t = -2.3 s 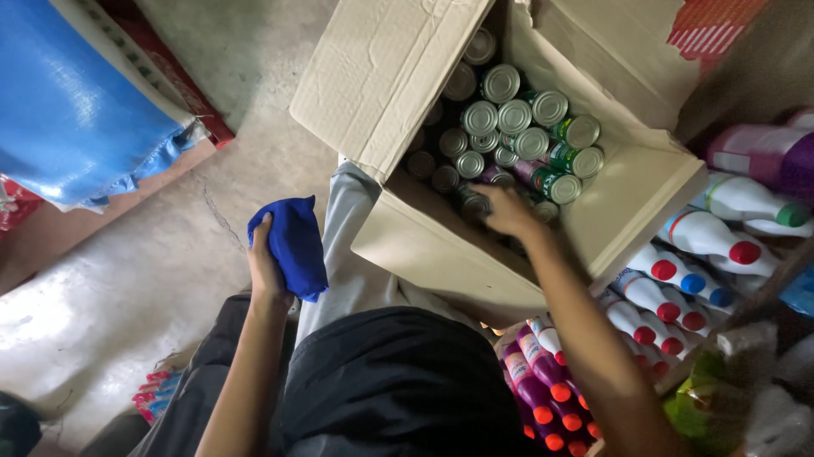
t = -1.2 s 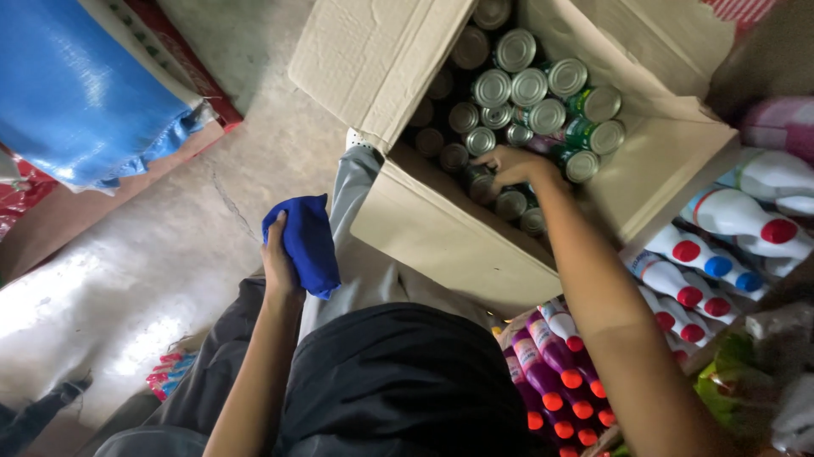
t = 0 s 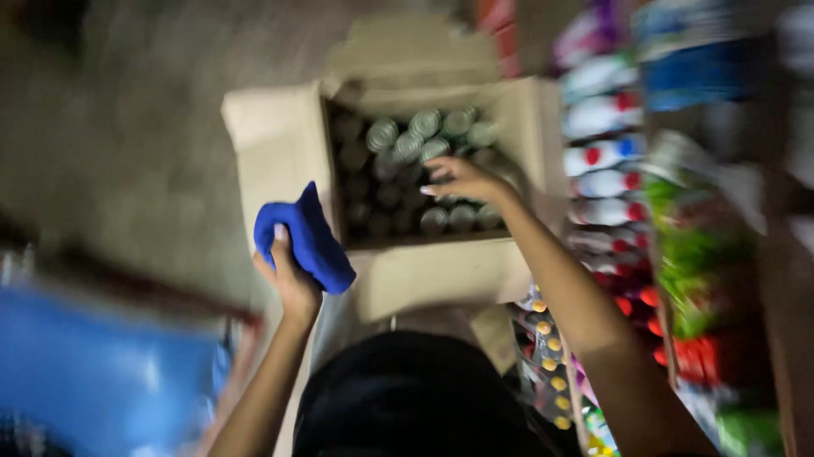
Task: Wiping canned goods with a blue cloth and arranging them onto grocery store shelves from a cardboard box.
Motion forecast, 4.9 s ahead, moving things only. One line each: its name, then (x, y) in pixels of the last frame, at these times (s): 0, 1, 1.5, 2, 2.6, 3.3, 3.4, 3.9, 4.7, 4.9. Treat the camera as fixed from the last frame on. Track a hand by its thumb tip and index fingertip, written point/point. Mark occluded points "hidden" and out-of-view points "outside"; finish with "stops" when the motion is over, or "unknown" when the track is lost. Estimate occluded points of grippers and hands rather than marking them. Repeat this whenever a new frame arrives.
blue cloth: (307, 244) hidden hidden hidden hidden hidden hidden hidden (505, 354) (464, 441)
green KIM can: hidden hidden hidden hidden hidden hidden hidden outside (521, 366) (514, 368)

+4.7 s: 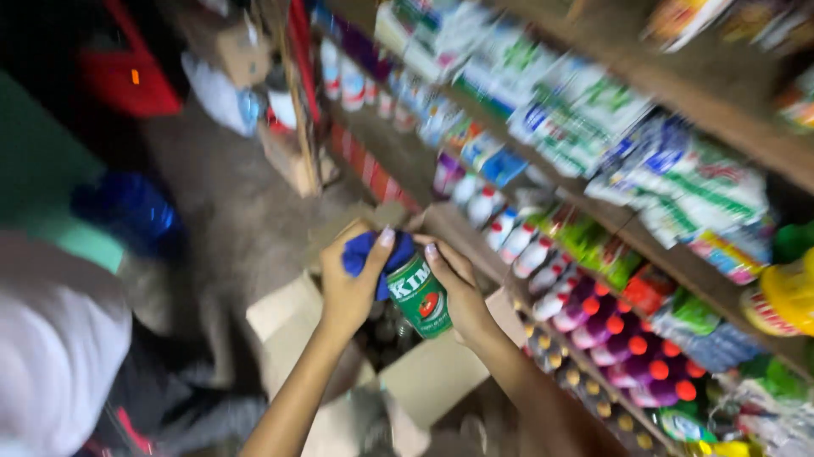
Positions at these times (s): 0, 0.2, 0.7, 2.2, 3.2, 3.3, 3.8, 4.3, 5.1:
blue cloth: (375, 255) (391, 330) (420, 396) (327, 280) (256, 333) (259, 332) (257, 330) (264, 342) (279, 359)
green KIM can: (418, 294) (431, 317) (437, 406) (369, 275) (370, 281) (371, 281) (372, 285) (384, 288) (399, 293)
left hand: (388, 233)/(382, 263) (416, 346)/(419, 336) (435, 406)/(421, 377) (336, 280)/(324, 280) (245, 314)/(236, 338) (246, 311)/(238, 338) (248, 326)/(247, 327) (256, 325)/(253, 338) (267, 352)/(273, 347)
right hand: (427, 245)/(410, 231) (442, 273)/(414, 264) (431, 354)/(408, 368) (371, 282)/(375, 264) (378, 287)/(375, 271) (378, 287)/(375, 271) (381, 292)/(377, 278) (391, 296)/(386, 281) (408, 298)/(400, 290)

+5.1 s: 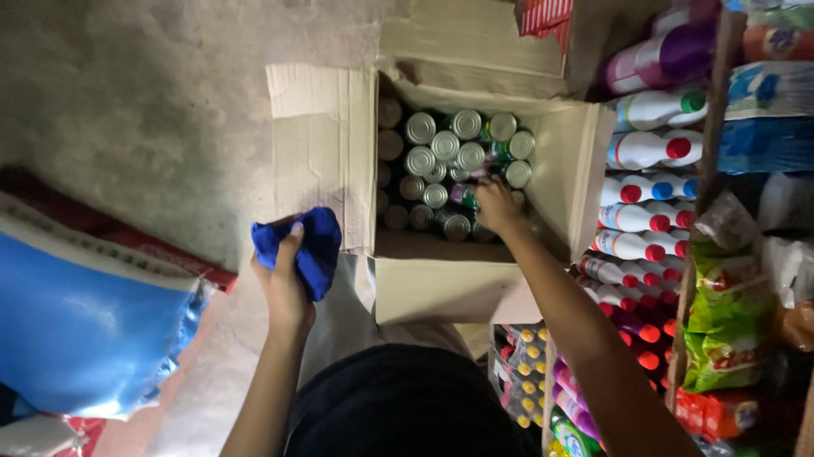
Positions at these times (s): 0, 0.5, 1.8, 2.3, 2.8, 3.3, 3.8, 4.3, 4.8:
blue cloth: (303, 249) (291, 264) hidden hidden hidden hidden hidden hidden hidden
left hand: (291, 231)/(301, 220) (297, 232)/(285, 240) unknown
right hand: (480, 213)/(477, 195) (486, 196)/(495, 188) unknown

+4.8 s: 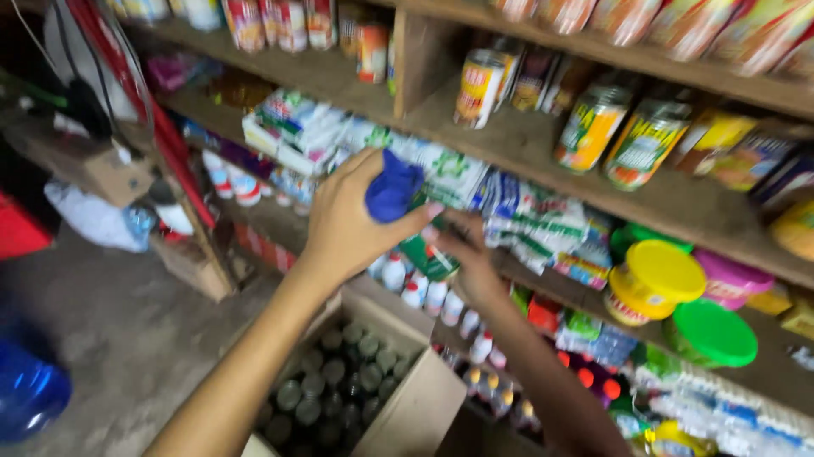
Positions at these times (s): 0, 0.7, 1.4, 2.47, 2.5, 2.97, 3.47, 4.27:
blue cloth: (393, 189) (415, 274) (441, 325) (468, 408) (455, 405) (319, 432) (322, 440) outside
green KIM can: (429, 248) (469, 293) (506, 335) (452, 346) (450, 351) (369, 428) (300, 421) (223, 415)
left hand: (432, 210)/(394, 188) (439, 256)/(433, 258) (459, 325)/(453, 323) (485, 433)/(472, 392) (472, 422)/(456, 388) (317, 415)/(303, 429) outside/(319, 430) (175, 430)/(173, 444)
right hand: (432, 237)/(436, 220) (461, 287)/(455, 288) (503, 328)/(497, 315) (475, 325)/(448, 329) (469, 332)/(446, 333) (385, 437)/(384, 387) (330, 454)/(325, 427) (258, 402)/(268, 393)

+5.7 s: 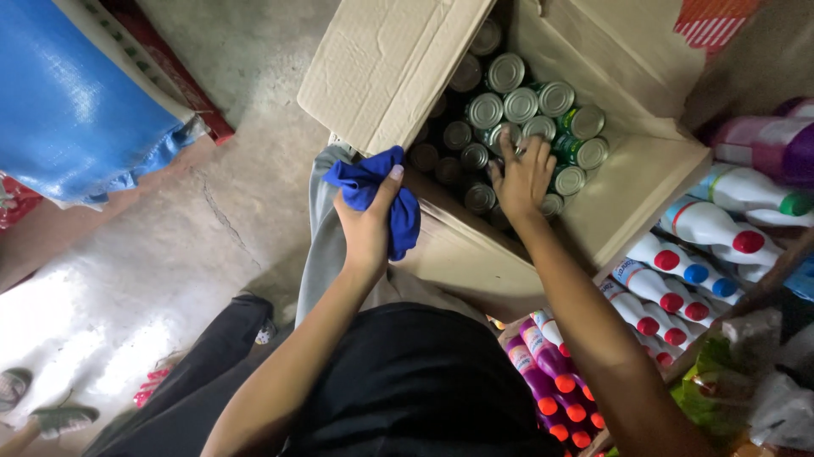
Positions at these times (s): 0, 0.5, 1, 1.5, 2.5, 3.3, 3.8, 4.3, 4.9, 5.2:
blue cloth: (382, 197) (382, 209) (401, 234) (490, 279) (538, 339) outside outside outside hidden outside
left hand: (407, 168)/(399, 171) (411, 182)/(399, 195) (425, 209)/(403, 201) (507, 286)/(501, 256) (541, 357)/(556, 314) outside unknown
right hand: (492, 164)/(504, 137) (498, 169)/(508, 122) (529, 223)/(550, 187) (551, 376)/(569, 363) outside unknown

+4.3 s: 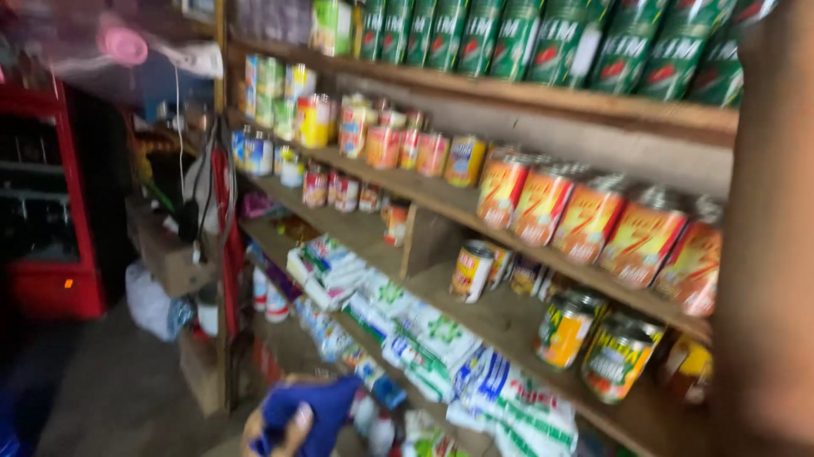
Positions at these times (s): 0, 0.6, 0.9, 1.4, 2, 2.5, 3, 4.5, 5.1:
blue cloth: (309, 409) outside outside outside outside outside outside outside outside
green KIM can: (576, 190) outside outside outside outside outside outside outside outside
left hand: (312, 416)/(324, 395) outside outside outside outside outside outside outside outside

